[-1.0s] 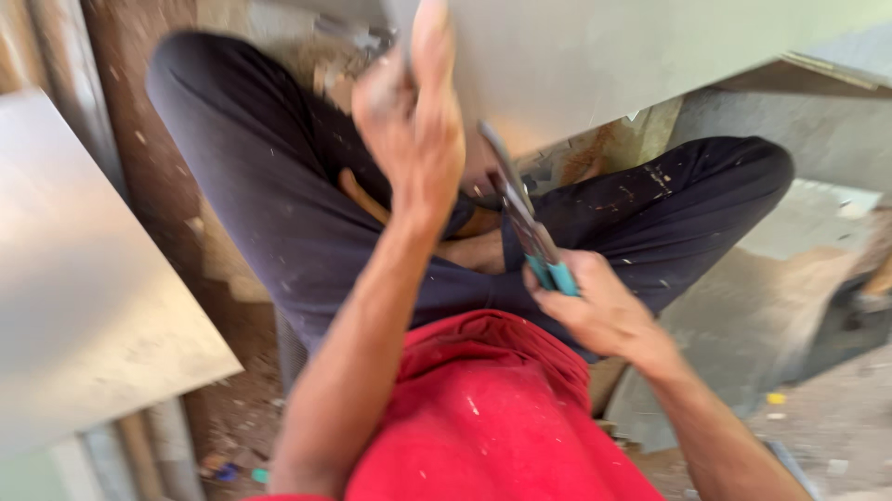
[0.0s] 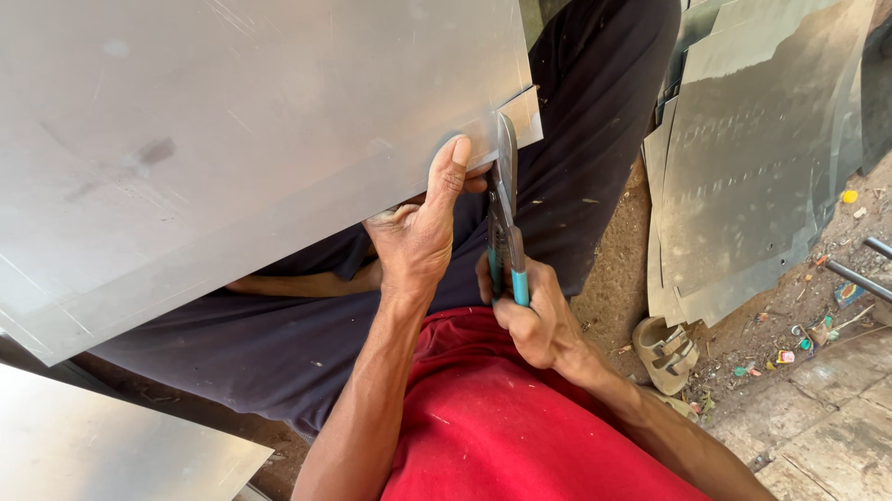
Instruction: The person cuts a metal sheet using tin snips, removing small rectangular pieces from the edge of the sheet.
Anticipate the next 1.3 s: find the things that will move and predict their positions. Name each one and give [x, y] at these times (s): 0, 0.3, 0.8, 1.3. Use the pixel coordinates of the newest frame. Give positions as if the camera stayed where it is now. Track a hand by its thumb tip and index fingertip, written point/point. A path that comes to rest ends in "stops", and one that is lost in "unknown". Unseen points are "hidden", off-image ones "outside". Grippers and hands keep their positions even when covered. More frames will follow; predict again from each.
large grey metal sheet: [244, 139] [198, 133] [151, 165] [326, 98]
tin snips with teal handles: [507, 220] [510, 214] [512, 234] [428, 266]
left hand: [460, 151]/[458, 145] [417, 144]/[392, 134] [293, 211]/[289, 211] [238, 254]/[234, 236]
right hand: [505, 309]/[486, 284] [532, 278]/[522, 269] [534, 295]/[528, 290] [469, 352]/[436, 316]

